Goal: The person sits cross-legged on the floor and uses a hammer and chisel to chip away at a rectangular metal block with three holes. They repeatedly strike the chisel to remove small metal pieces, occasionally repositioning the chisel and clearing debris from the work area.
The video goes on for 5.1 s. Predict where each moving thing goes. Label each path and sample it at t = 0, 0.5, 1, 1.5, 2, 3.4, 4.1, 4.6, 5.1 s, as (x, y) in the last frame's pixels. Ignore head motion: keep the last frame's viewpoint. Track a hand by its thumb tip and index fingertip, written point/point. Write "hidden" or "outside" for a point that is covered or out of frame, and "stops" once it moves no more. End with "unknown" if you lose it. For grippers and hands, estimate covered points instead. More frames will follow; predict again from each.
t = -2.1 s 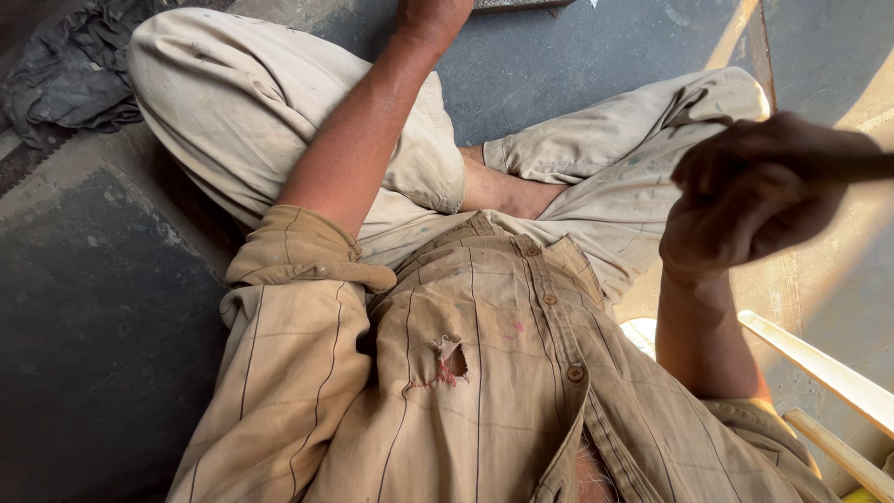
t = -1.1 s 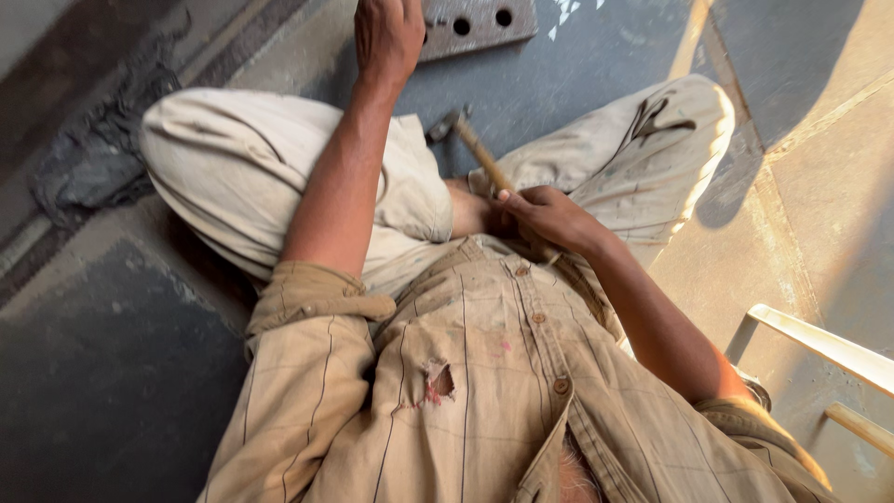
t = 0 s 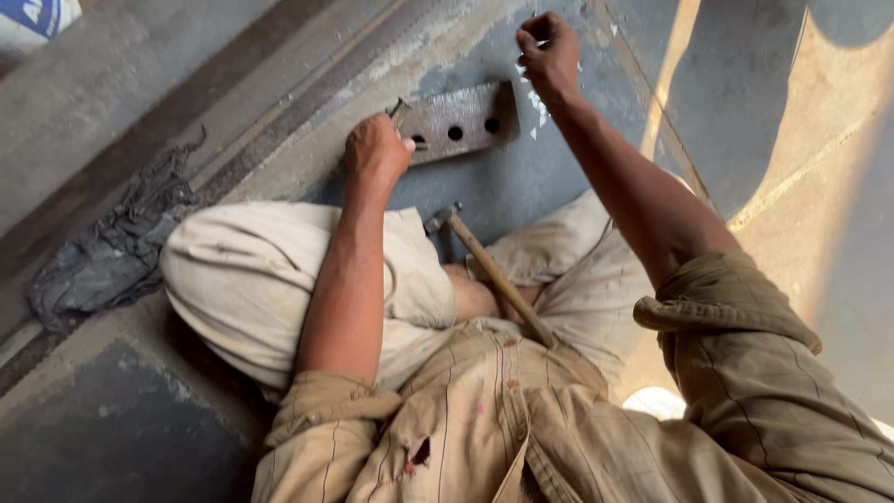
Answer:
ball-peen hammer with wooden handle: (492, 270) (492, 270) (492, 270) (492, 270) (492, 270) (492, 270) (478, 232) (497, 243) (497, 243)
flat steel chisel: (398, 112) (399, 122) (392, 115) (385, 121) (383, 123) (407, 114) (370, 85) (378, 89) (349, 72)
thin metal rod punch: (419, 147) (421, 155) (416, 149) (411, 142) (411, 143) (424, 125) (414, 119) stops
small dark metal piece: hidden outside (534, 56) (522, 125) stops
left hand: (411, 143)/(396, 139) (410, 149)/(395, 146) (407, 136)/(387, 139) (409, 141)/(388, 137) (409, 142)/(387, 140) (411, 123)/(403, 114) (397, 98)/(382, 102) (408, 98)/(389, 105) (385, 75)/(374, 64)
right hand: (515, 22)/(520, 21) outside (528, 46)/(529, 39) (531, 121)/(533, 112) (543, 115)/(548, 110) (537, 125)/(542, 119) (472, 242)/(486, 237) (513, 155)/(514, 145) (543, 116)/(537, 105)

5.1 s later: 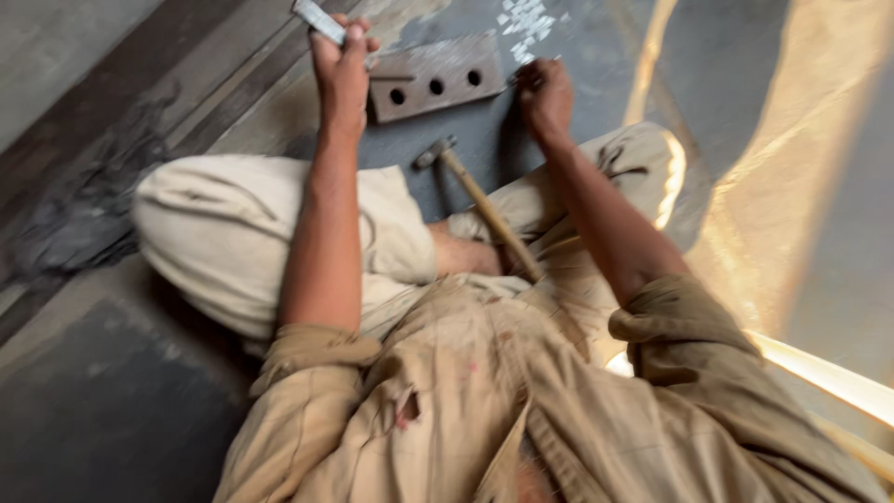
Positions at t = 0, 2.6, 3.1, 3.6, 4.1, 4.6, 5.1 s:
ball-peen hammer with wooden handle: (482, 204) (482, 204) (482, 204) (466, 190) (532, 106) (480, 106) (480, 233)
flat steel chisel: (321, 22) hidden hidden hidden (401, 62) (381, 53) (359, 43)

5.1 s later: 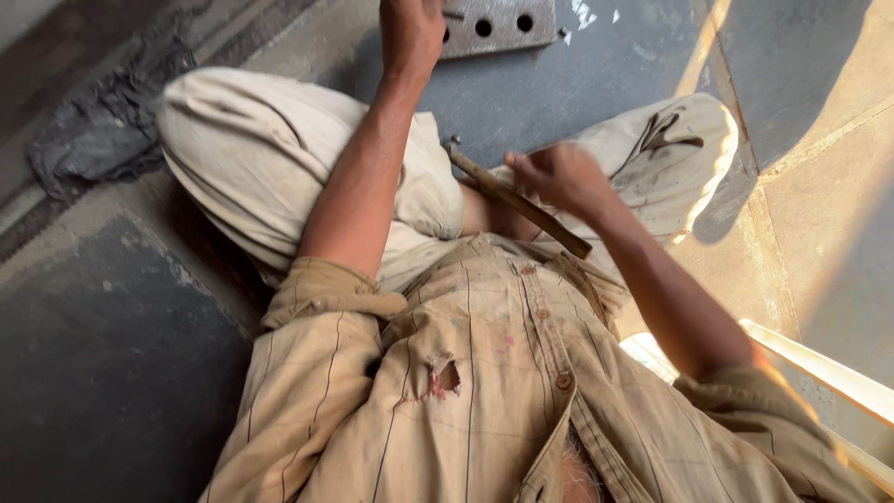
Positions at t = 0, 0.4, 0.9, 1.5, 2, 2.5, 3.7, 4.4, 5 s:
ball-peen hammer with wooden handle: (511, 198) (511, 198) (511, 198) (511, 198) (487, 173) (544, 110) (565, 66) (562, 100) (571, 95)
right hand: (512, 163)/(526, 189) outside outside (578, 6)/outside (487, 193)/(497, 175) (543, 143)/(534, 142) (559, 136)/(564, 162) (554, 156)/(557, 181) (562, 149)/(564, 174)

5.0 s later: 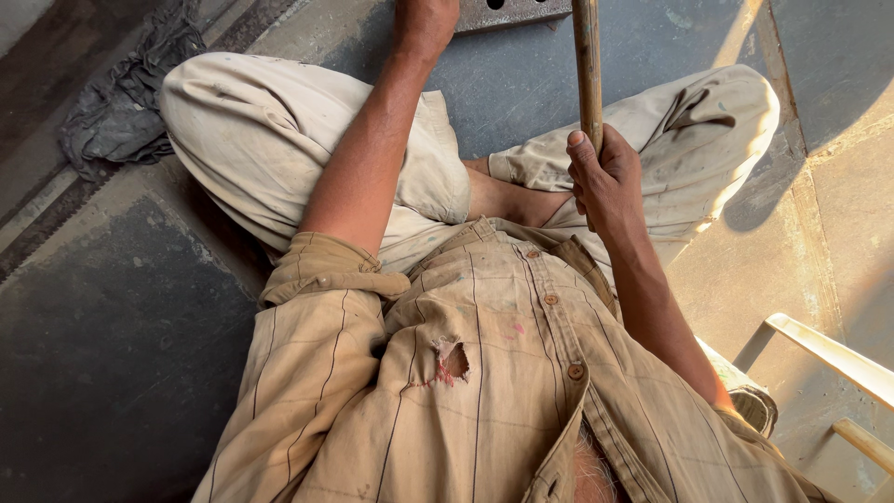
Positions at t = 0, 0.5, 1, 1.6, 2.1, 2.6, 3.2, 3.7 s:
ball-peen hammer with wooden handle: (588, 70) outside (565, 25) (590, 69) (623, 40) (853, 9) (571, 43) (609, 88)
right hand: (577, 131)/(580, 157) (775, 123)/(757, 127) (563, 113)/(578, 136) (579, 144)/(582, 172) (601, 131)/(598, 152) (743, 116)/(724, 121) (568, 123)/(576, 148) (569, 156)/(569, 171)

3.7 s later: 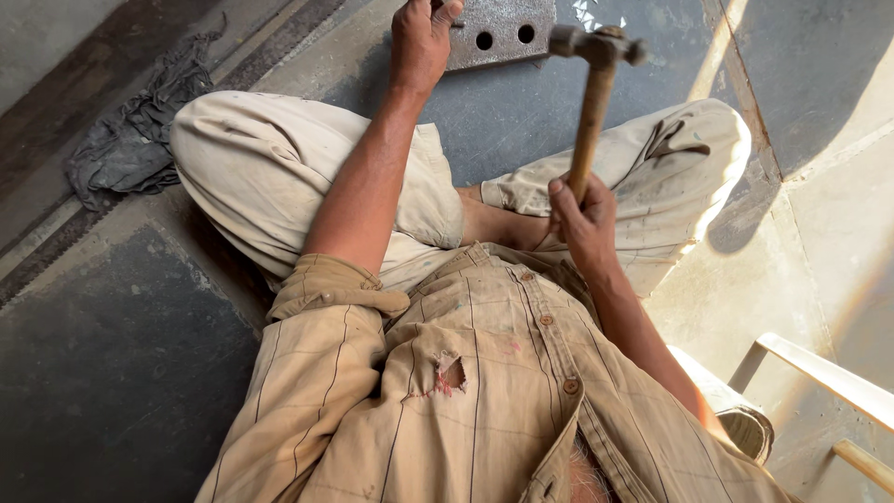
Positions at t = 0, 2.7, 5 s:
ball-peen hammer with wooden handle: (592, 119) (663, 66) (543, 124)
flat steel chisel: (437, 6) (456, 12) (450, 4)
left hand: (459, 4)/outside (478, 10)/outside (466, 5)/(455, 0)
right hand: (558, 182)/(559, 196) (632, 138)/(623, 161) (541, 173)/(543, 194)

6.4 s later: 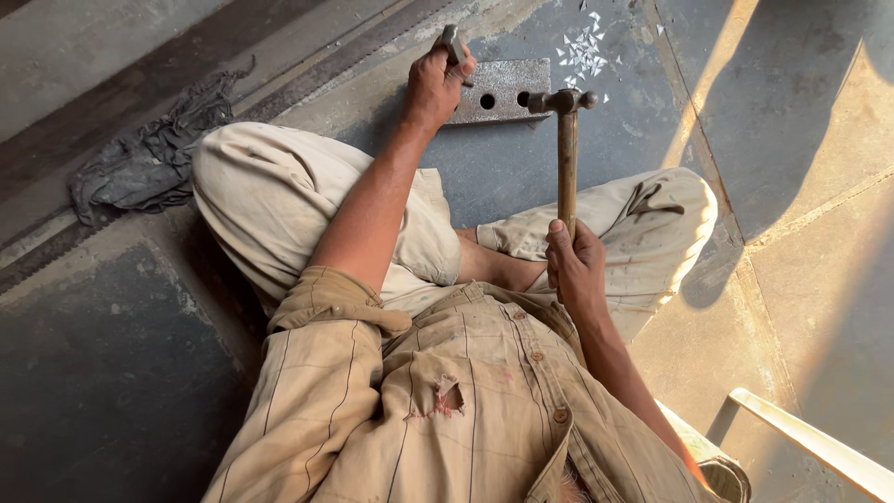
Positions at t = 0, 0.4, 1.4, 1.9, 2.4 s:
ball-peen hammer with wooden handle: (567, 165) (576, 147) (540, 142) (593, 166) (595, 158)
flat steel chisel: (453, 46) (458, 52) (456, 51) (450, 60) (459, 64)
left hand: (476, 59)/(465, 52) (480, 67)/(468, 60) (476, 62)/(467, 57) (471, 73)/(461, 62) (480, 77)/(466, 64)
right hand: (560, 220)/(554, 242) (565, 211)/(559, 233) (537, 204)/(549, 230) (568, 233)/(565, 245) (569, 229)/(567, 240)

